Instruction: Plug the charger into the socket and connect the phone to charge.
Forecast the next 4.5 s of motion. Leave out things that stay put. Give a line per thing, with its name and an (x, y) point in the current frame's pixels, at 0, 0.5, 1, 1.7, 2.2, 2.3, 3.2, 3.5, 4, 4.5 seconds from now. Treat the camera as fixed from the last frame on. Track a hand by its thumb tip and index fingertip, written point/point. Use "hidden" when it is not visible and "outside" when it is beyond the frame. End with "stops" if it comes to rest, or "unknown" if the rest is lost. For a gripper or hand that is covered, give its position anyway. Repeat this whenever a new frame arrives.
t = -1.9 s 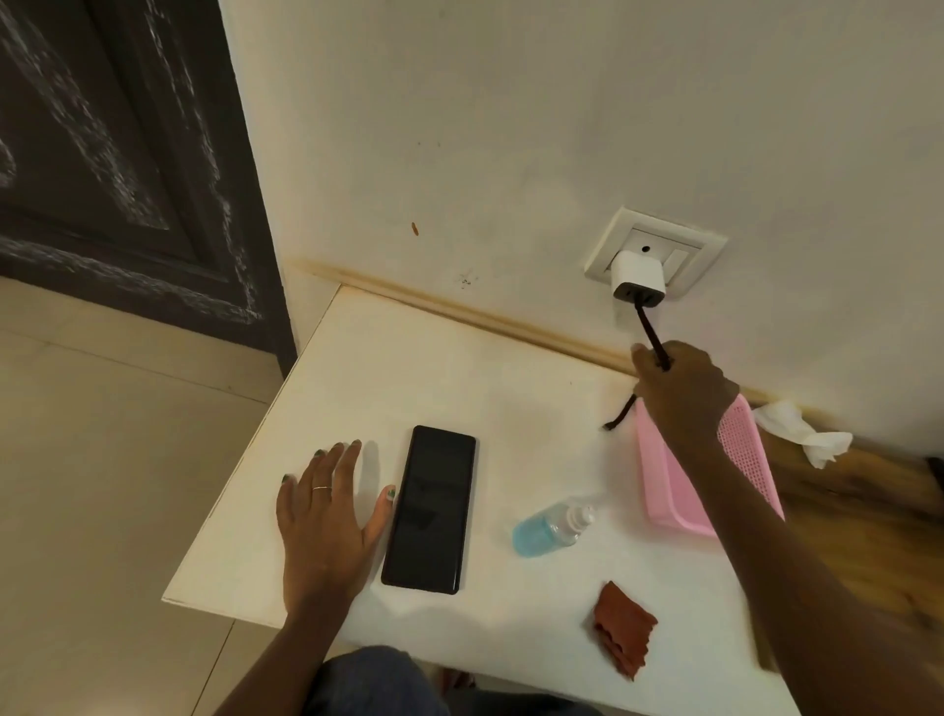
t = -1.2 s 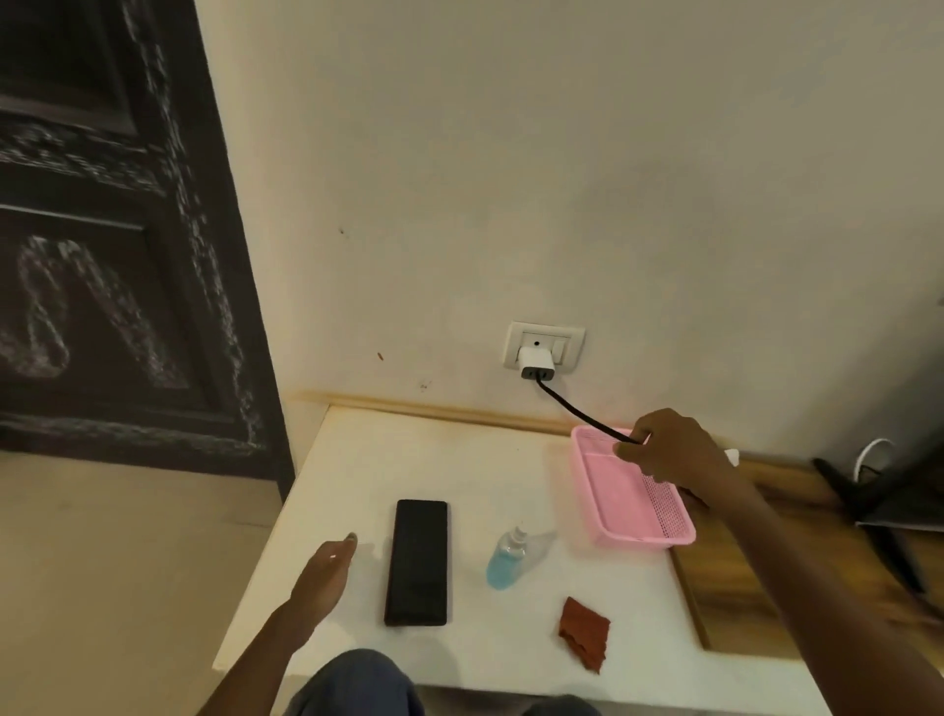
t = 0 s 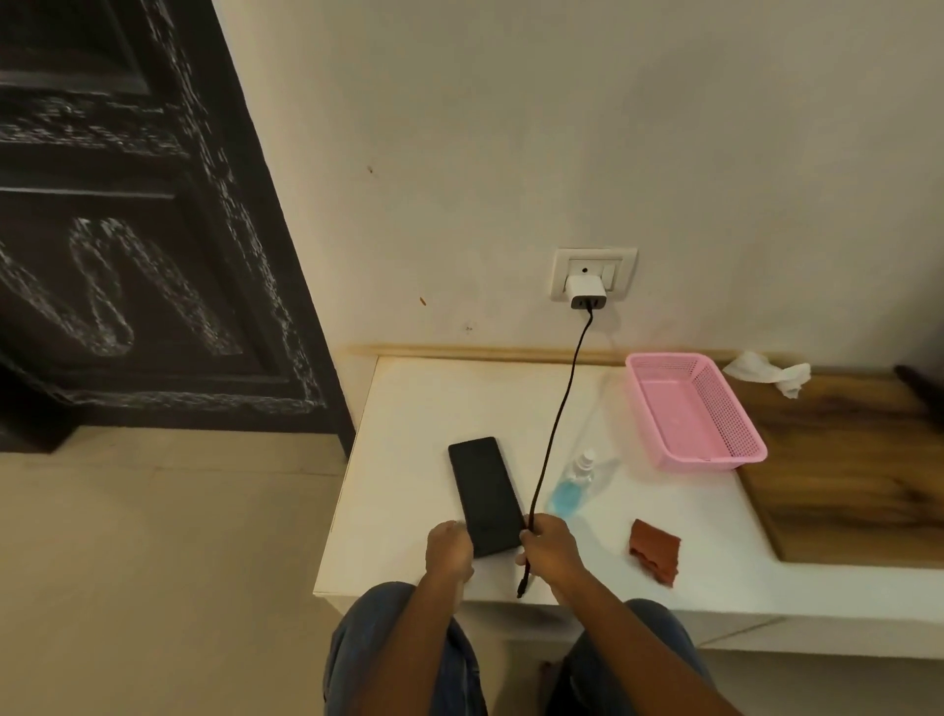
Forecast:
black smartphone: (485, 495) (484, 500) (493, 494) (496, 487) (493, 486) (492, 486) (484, 485) (485, 484) (492, 458) (475, 454)
black charging cable: (550, 440) (532, 436) (571, 447) (510, 406) (488, 394) (487, 394) (489, 395) (492, 393) (502, 395) (502, 400)
left hand: (462, 536)/(473, 534) (460, 508)/(482, 527) (463, 482)/(526, 494) (452, 465)/(542, 481) (461, 464)/(541, 473) (461, 464)/(542, 472) (460, 462)/(519, 483) (466, 462)/(526, 481) (473, 454)/(538, 467) (431, 467)/(509, 442)
right hand: (522, 533)/(521, 529) (524, 520)/(520, 515) (532, 549)/(527, 530) (529, 505)/(529, 498) (517, 480)/(513, 473) (516, 482)/(511, 479) (509, 485)/(511, 491) (514, 490)/(521, 490) (528, 510)/(532, 510) (525, 506)/(527, 511)

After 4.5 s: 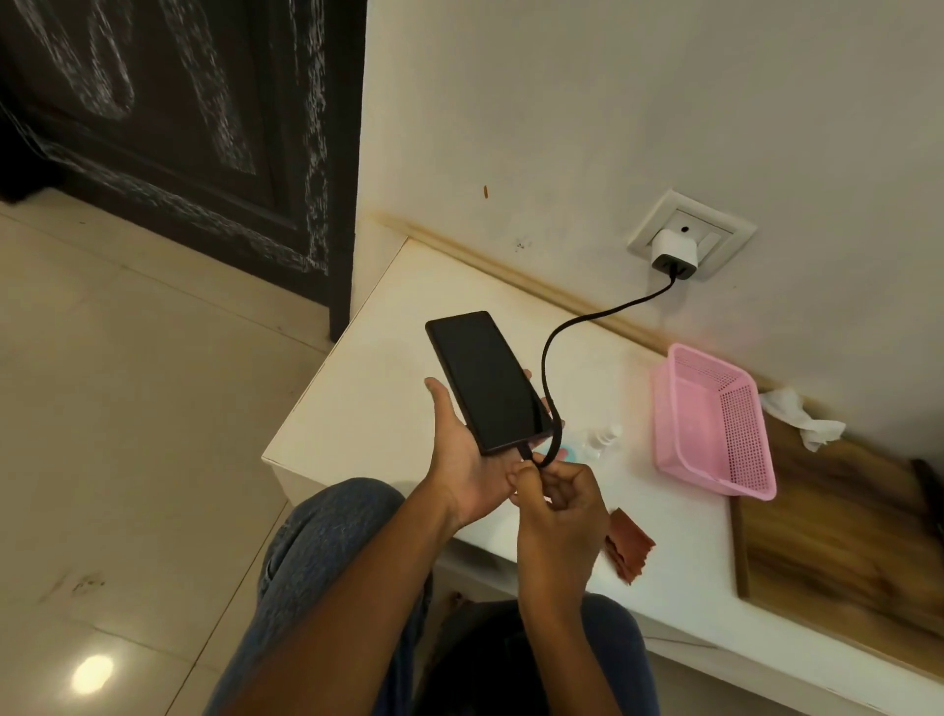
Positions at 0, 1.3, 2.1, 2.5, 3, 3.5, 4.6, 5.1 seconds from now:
black charging cable: (555, 332) (543, 334) (548, 339) (549, 318) (545, 322) (548, 322) (548, 311) (634, 326)
left hand: (441, 375)/(535, 383) (455, 380)/(533, 385) (463, 378)/(539, 391) (465, 378)/(540, 390) (463, 376)/(541, 387) (468, 375)/(544, 388) (465, 372)/(533, 379) (453, 370)/(522, 376)
right hand: (533, 457)/(535, 464) (649, 258)/(664, 274) (684, 282)/(682, 289) (704, 282)/(704, 279) (678, 335)/(703, 265) (674, 339)/(695, 266) (575, 298)/(566, 296) (661, 295)/(651, 288)

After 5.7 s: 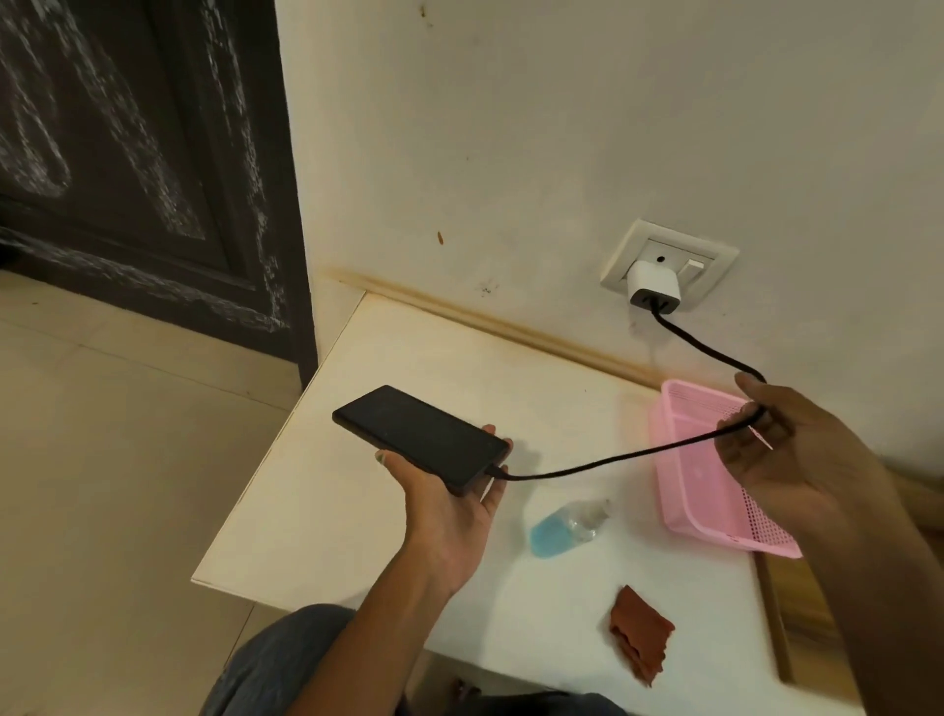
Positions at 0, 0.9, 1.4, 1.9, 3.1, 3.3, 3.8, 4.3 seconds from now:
black smartphone: (422, 438) (491, 427) (514, 430) (523, 435) (540, 432) stops
black charging cable: (705, 437) (750, 433) (755, 413) (752, 436) (763, 425) (768, 412) stops
left hand: (386, 440)/(470, 422) (485, 436)/(523, 443) (514, 449)/(546, 463) (526, 465)/(524, 479) (488, 462)/(472, 427) (486, 473)/(468, 433) (496, 529)/(419, 482) (516, 547)/(419, 484)
right hand: (734, 379)/(730, 376) (765, 396)/(759, 395) (772, 382)/(770, 374) (750, 410)/(755, 404) (721, 446)/(721, 443) (734, 465)/(749, 454) (636, 587)/(655, 572) (638, 600)/(643, 600)

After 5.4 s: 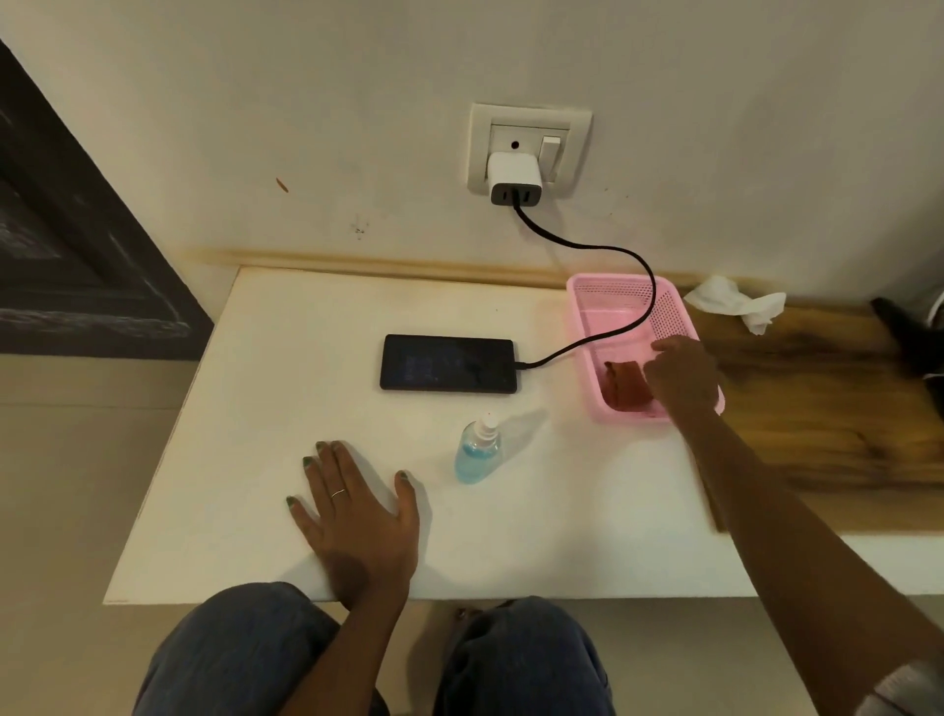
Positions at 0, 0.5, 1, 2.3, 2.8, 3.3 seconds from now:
small reddish-brown cloth: (627, 385) (605, 382) stops
small spray bottle of blue liquid: (479, 449) (479, 449) (479, 446) (634, 313) stops
right hand: (654, 360)/(655, 344) (566, 420)/(577, 394) (460, 461)/(490, 420) (615, 322)/(649, 297) (580, 420)/(611, 381) (586, 409)/(610, 367)

